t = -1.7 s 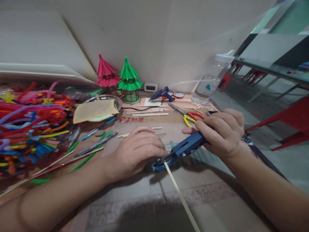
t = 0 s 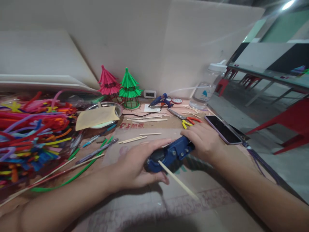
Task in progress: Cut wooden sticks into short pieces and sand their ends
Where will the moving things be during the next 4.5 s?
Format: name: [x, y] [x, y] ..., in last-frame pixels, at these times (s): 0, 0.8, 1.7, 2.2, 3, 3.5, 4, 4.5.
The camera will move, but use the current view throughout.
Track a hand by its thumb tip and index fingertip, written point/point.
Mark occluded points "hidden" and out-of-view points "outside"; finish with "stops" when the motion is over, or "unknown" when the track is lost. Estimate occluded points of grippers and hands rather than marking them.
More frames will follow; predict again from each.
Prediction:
blue pipe cutter: [171, 153] [184, 154] [193, 164] [168, 138] [166, 132] [166, 136] [165, 143] [156, 173]
thin wooden stick: [170, 173] [187, 183] [178, 194] [164, 130] [154, 131] [157, 136] [140, 125] hidden
left hand: [170, 182]/[172, 142] [170, 193]/[173, 154] [164, 176]/[172, 177] [155, 140]/[154, 146] [162, 133]/[165, 119] [165, 140]/[168, 127] [152, 127]/[156, 116] [189, 112]/[190, 108]
right hand: [184, 138]/[181, 135] [185, 134]/[192, 132] [193, 134]/[201, 134] [177, 141]/[178, 140] [164, 145]/[169, 147] [163, 148]/[171, 151] [167, 150]/[169, 146] [161, 171]/[159, 160]

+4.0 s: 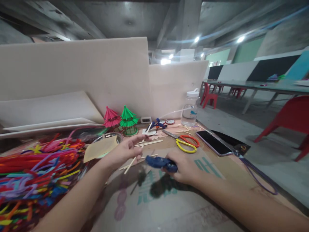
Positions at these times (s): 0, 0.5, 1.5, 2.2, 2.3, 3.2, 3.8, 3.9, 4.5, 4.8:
blue pipe cutter: [162, 164] [157, 196] [154, 202] [162, 181] [165, 167] [170, 167] [177, 180] [177, 181] [181, 186] [182, 185]
thin wooden stick: hidden hidden hidden [145, 139] [144, 143] [155, 154] [180, 202] [180, 205] [183, 217] [183, 218]
left hand: [146, 151]/[150, 140] [180, 131]/[181, 128] [151, 145]/[150, 140] [143, 149]/[144, 149] [138, 155]/[143, 157] [141, 169]/[146, 177] [157, 191]/[159, 198] [157, 192]/[160, 200] [159, 197]/[161, 205] [160, 196]/[161, 205]
right hand: [164, 170]/[166, 166] [162, 194]/[159, 182] [165, 188]/[160, 181] [171, 179]/[164, 170] [171, 174]/[168, 167] [179, 175]/[174, 161] [187, 175]/[181, 164] [188, 174]/[181, 164] [191, 171]/[186, 168] [194, 166]/[187, 166]

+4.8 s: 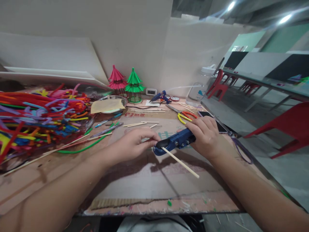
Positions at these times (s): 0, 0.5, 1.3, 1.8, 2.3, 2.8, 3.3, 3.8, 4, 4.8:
blue pipe cutter: [176, 141] [176, 141] [181, 147] [180, 147] [180, 148] [180, 147] [180, 148] [181, 150] [181, 150] [169, 143]
thin wooden stick: [174, 157] [174, 158] [178, 170] [176, 172] [176, 172] [176, 173] [176, 173] [177, 178] [177, 178] [168, 152]
left hand: [158, 141]/[157, 148] [159, 142]/[157, 149] [162, 149]/[161, 156] [161, 149]/[160, 157] [161, 149]/[160, 158] [161, 150]/[160, 159] [163, 150]/[161, 159] [164, 153]/[162, 162] [164, 154]/[164, 162] [171, 157]/[174, 136]
right hand: [191, 129]/[184, 127] [189, 129]/[184, 128] [186, 128]/[190, 132] [185, 129]/[188, 132] [184, 131]/[187, 132] [184, 130]/[186, 132] [185, 130]/[187, 131] [184, 130]/[188, 132] [183, 131]/[189, 133] [183, 134]/[179, 131]

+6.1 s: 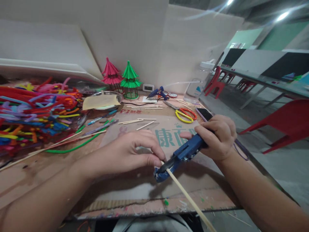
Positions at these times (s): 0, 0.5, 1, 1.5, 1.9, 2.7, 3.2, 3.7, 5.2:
blue pipe cutter: [182, 155] [164, 131] [160, 133] [158, 135] [171, 135] [146, 148] [146, 148] [150, 145] [179, 140]
thin wooden stick: [178, 184] [154, 125] [148, 129] [146, 134] [133, 134] hidden hidden hidden hidden
left hand: [163, 162]/[163, 167] [155, 133]/[151, 133] [151, 134]/[155, 117] [151, 139]/[156, 122] [144, 132]/[151, 114] unknown
right hand: [188, 132]/[190, 131] [166, 138]/[171, 139] [161, 142]/[166, 143] [158, 145]/[164, 148] [168, 140]/[168, 134] [161, 150]/[159, 140] [163, 149]/[159, 141] [165, 146]/[161, 137] [191, 125]/[187, 123]

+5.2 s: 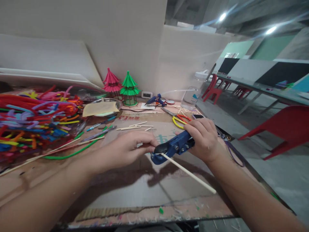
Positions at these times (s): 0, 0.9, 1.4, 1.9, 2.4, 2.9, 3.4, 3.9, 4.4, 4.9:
blue pipe cutter: [174, 146] [179, 154] [179, 162] [177, 162] [173, 151] [179, 163] [170, 143] [169, 156] [184, 167] [182, 164]
thin wooden stick: [178, 165] [175, 179] [170, 189] [170, 190] [172, 174] [176, 190] [170, 140] [173, 162] [180, 189] [177, 186]
left hand: [156, 148]/[153, 157] [153, 156]/[160, 165] [155, 164]/[159, 174] [155, 164]/[159, 175] [155, 156]/[154, 165] [159, 167]/[160, 177] [156, 146]/[161, 132] [156, 167]/[172, 130] [166, 177]/[163, 175] [163, 172]/[160, 174]
right hand: [185, 132]/[181, 130] [183, 132]/[189, 134] [182, 135]/[188, 140] [181, 136]/[185, 141] [186, 135]/[182, 135] [181, 141]/[186, 140] [178, 141]/[177, 139] [176, 144]/[177, 144] [186, 138]/[191, 137] [186, 138]/[188, 139]

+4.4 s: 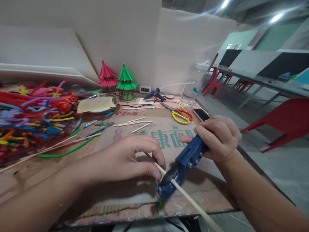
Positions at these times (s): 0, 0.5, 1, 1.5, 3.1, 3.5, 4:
blue pipe cutter: [184, 164] [182, 161] [164, 135] [159, 135] [146, 148] stops
thin wooden stick: [179, 188] [176, 184] [157, 129] [146, 133] hidden hidden hidden
left hand: [164, 175]/[162, 173] [162, 169]/[158, 172] [153, 143]/[162, 117] [152, 140]/[158, 122] [177, 101]/[178, 97] [147, 113]/[148, 108] unknown
right hand: [186, 134]/[191, 132] [185, 133]/[188, 134] [167, 139]/[170, 139] [158, 145]/[163, 145] [161, 149]/[159, 140] stops

